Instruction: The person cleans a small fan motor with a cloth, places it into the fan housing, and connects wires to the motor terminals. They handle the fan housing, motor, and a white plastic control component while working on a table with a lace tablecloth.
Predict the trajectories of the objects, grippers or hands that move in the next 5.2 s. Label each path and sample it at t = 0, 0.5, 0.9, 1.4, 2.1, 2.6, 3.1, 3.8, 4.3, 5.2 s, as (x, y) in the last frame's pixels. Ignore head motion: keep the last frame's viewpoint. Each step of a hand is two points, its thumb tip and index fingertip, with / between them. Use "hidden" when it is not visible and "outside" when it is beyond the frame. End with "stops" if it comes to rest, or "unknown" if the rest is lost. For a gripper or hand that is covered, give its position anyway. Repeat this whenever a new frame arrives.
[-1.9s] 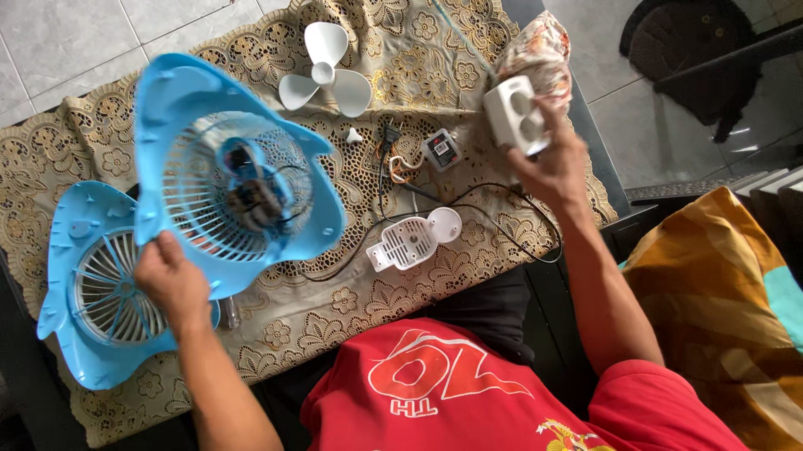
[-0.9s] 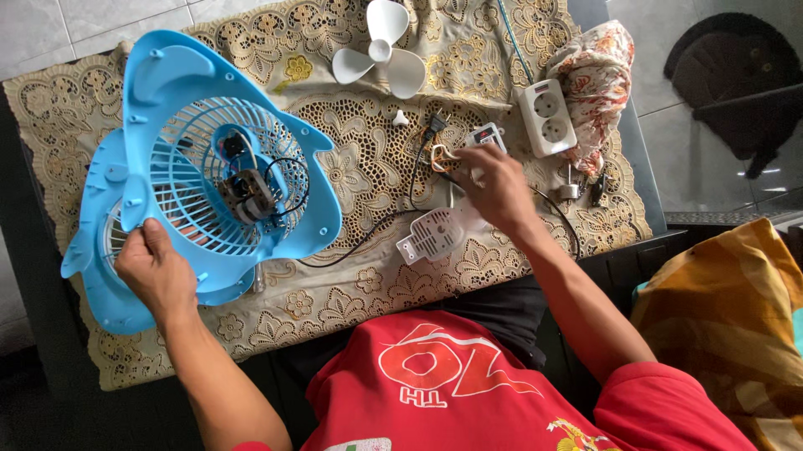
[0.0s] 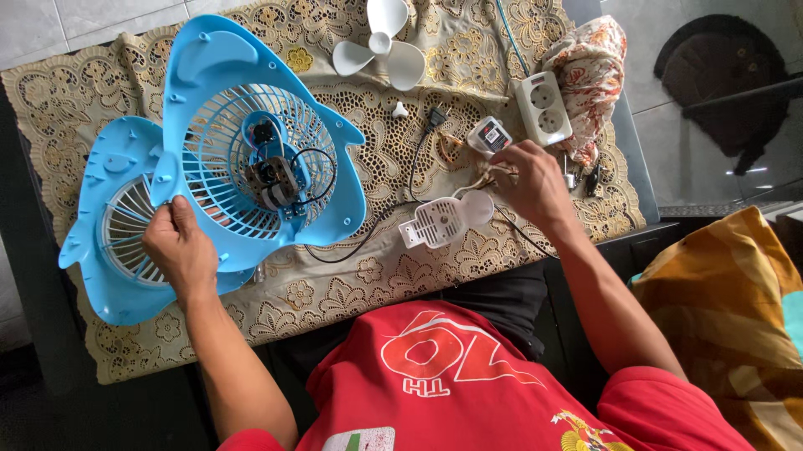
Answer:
blue fan housing with motor: (257, 153) (258, 160) (256, 160) (276, 145) (324, 139) (280, 139) (320, 155) (337, 150) (370, 138) (370, 138)
white three-blade propeller: (380, 44) (380, 44) (438, 11) (479, 35) stops
white vented plastic cover: (440, 220) (440, 220) (440, 220) (440, 220) (487, 172) (494, 149) (433, 142) stops
small black motor part with shaft: (592, 179) (592, 179) (592, 179) (592, 179) (592, 179) (592, 179) (592, 179) (635, 169) (638, 172) (623, 169)
left hand: (180, 194)/(191, 222) (182, 202)/(193, 226) (179, 204)/(194, 227) (196, 190)/(207, 208) (242, 183)/(253, 201) (204, 184)/(216, 202) (243, 182)/(256, 203) (265, 175)/(227, 187) (572, 205)/(578, 178) (557, 187)/(563, 179)
right hand: (492, 171)/(492, 161) (420, 90)/(434, 71) (472, 48)/(471, 46) (484, 104)/(498, 78) (487, 211)/(485, 153) (481, 180)/(503, 142) (470, 167)/(476, 149) (619, 184)/(627, 174) (619, 192)/(631, 182) (574, 202)/(583, 191)

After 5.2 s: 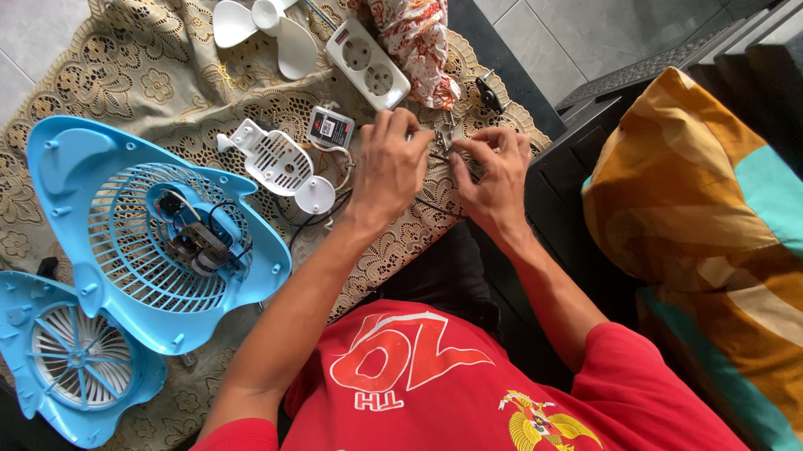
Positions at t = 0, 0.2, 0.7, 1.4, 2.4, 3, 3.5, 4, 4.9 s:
silver cylindrical rotor: (413, 135) (412, 136) (410, 135) (410, 139) (395, 130) stops
left hand: (426, 151)/(427, 139) (425, 157)/(424, 145) (425, 163)/(425, 147) (435, 172)/(433, 150) (442, 172)/(437, 140) (437, 173)/(425, 133) (437, 175)/(433, 141) (430, 182)/(425, 164) (387, 212)/(380, 185)
right hand: (453, 157)/(456, 141) (452, 140)/(453, 127) (440, 135)/(447, 128) (475, 156)/(462, 139) (479, 155)/(460, 142) (490, 145)/(474, 113) (470, 167)/(450, 145) (472, 165)/(454, 146) (433, 156)/(429, 143)

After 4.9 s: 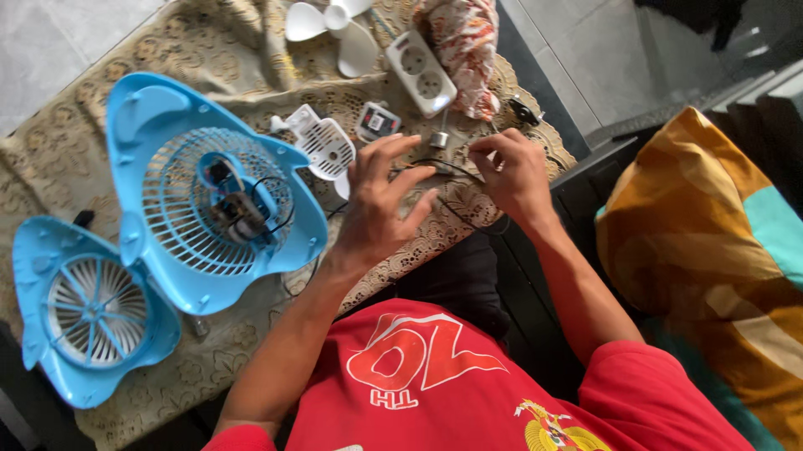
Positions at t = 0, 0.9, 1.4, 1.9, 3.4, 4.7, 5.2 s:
clear-handled screwdriver: (198, 324) (198, 324) (184, 319) (191, 312) (293, 227) (263, 258) (265, 256)
small metal screw: (491, 155) (333, 245) (235, 285) (166, 311) (227, 264) (203, 265) (208, 263)
left hand: (432, 197)/(431, 171) (172, 297)/(156, 289) (173, 341)/(163, 346) (182, 331)/(175, 340) (233, 286)/(217, 273) (190, 273)/(198, 265) (192, 270)/(204, 262)
right hand: (473, 157)/(471, 145) (335, 252)/(335, 244) (237, 288)/(239, 281) (171, 313)/(174, 305) (257, 245)/(245, 234) (229, 286)/(202, 269) (237, 281)/(207, 267)

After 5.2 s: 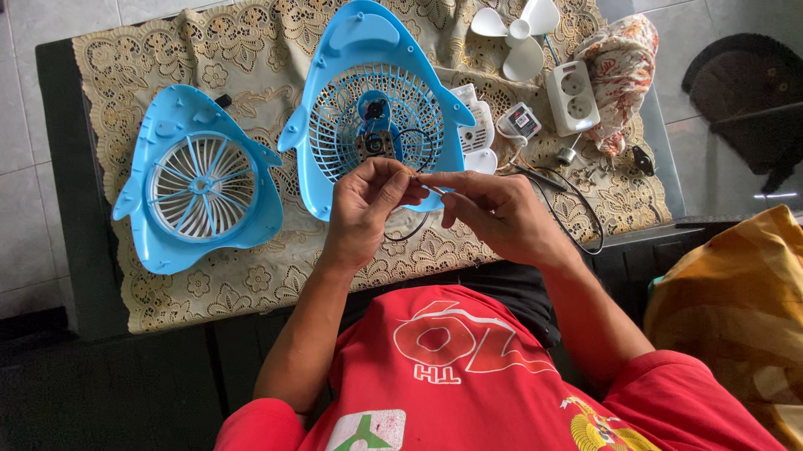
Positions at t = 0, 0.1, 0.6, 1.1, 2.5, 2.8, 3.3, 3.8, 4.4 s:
clear-handled screwdriver: (444, 195) (445, 195) (445, 193) (437, 196) (453, 191) (459, 192) (463, 162) stops
left hand: (402, 176)/(408, 175) (403, 176)/(409, 175) (407, 177)/(414, 178) (408, 178)/(417, 180) (414, 178)/(419, 180) (417, 180)/(422, 181) (385, 132)/(380, 124) (385, 121)/(370, 114) (385, 118)/(382, 104)
right hand: (449, 200)/(426, 178) (451, 199)/(428, 177) (449, 198)/(426, 170) (441, 200)/(418, 167) (434, 187)/(428, 177) (434, 188)/(434, 182) (447, 161)/(446, 151) (440, 162)/(443, 153) (437, 159)/(439, 151)

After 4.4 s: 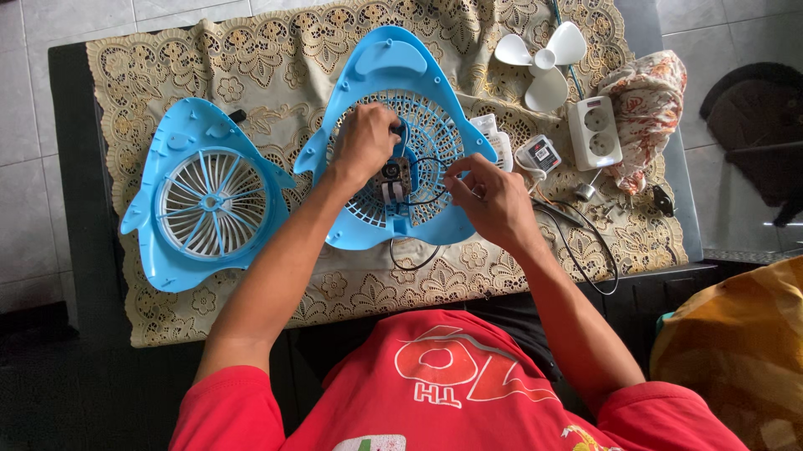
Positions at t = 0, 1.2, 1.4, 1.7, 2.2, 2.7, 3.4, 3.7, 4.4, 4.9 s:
blue fan housing with motor: (395, 145) (382, 142) (378, 139) (375, 139) (376, 140) (375, 138) (371, 141) (376, 144) (382, 150) (388, 149)
clear-handled screwdriver: (469, 187) (422, 114) (437, 97) (428, 87) (431, 87) (425, 84) (430, 90) (423, 104) (432, 117) (424, 114)
left hand: (397, 137)/(395, 123) (395, 132)/(385, 128) (395, 122)/(384, 121) (392, 127)/(385, 118) (370, 114)/(374, 112) (375, 112)/(373, 106) (382, 118)/(376, 110) (401, 134)/(392, 121) stops
right hand: (449, 183)/(451, 175) (412, 110)/(416, 121) (396, 107)/(405, 113) (395, 101)/(411, 112) (398, 100)/(415, 113) (400, 99)/(413, 107) (401, 103)/(417, 110) (415, 117)/(426, 116) (422, 125)/(430, 125) (411, 127)/(416, 122)

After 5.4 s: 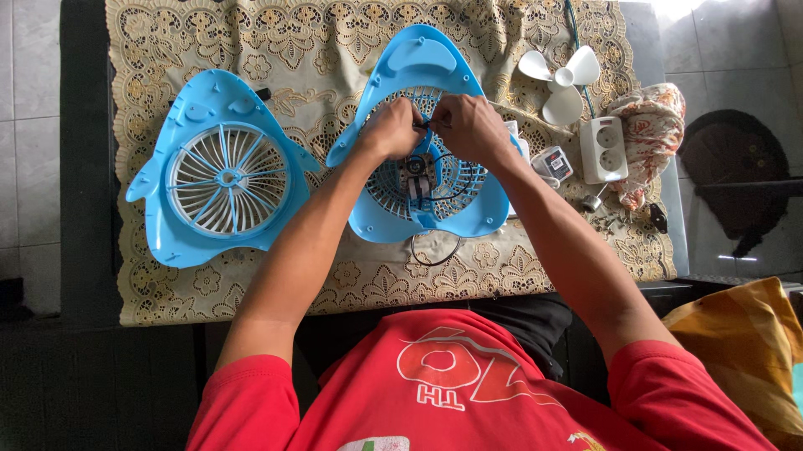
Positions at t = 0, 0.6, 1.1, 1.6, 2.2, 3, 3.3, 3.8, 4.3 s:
clear-handled screwdriver: (443, 119) (444, 119) (443, 112) (441, 111) (492, 284) (464, 168) (464, 138) (474, 121) (463, 95)
right hand: (434, 126)/(436, 122) (435, 127)/(439, 127) (433, 121)/(435, 114) (428, 121)/(434, 112) (487, 228)/(483, 241) (462, 172)/(459, 141) (468, 150)/(469, 136) (466, 123)/(481, 103) (457, 92)/(476, 70)

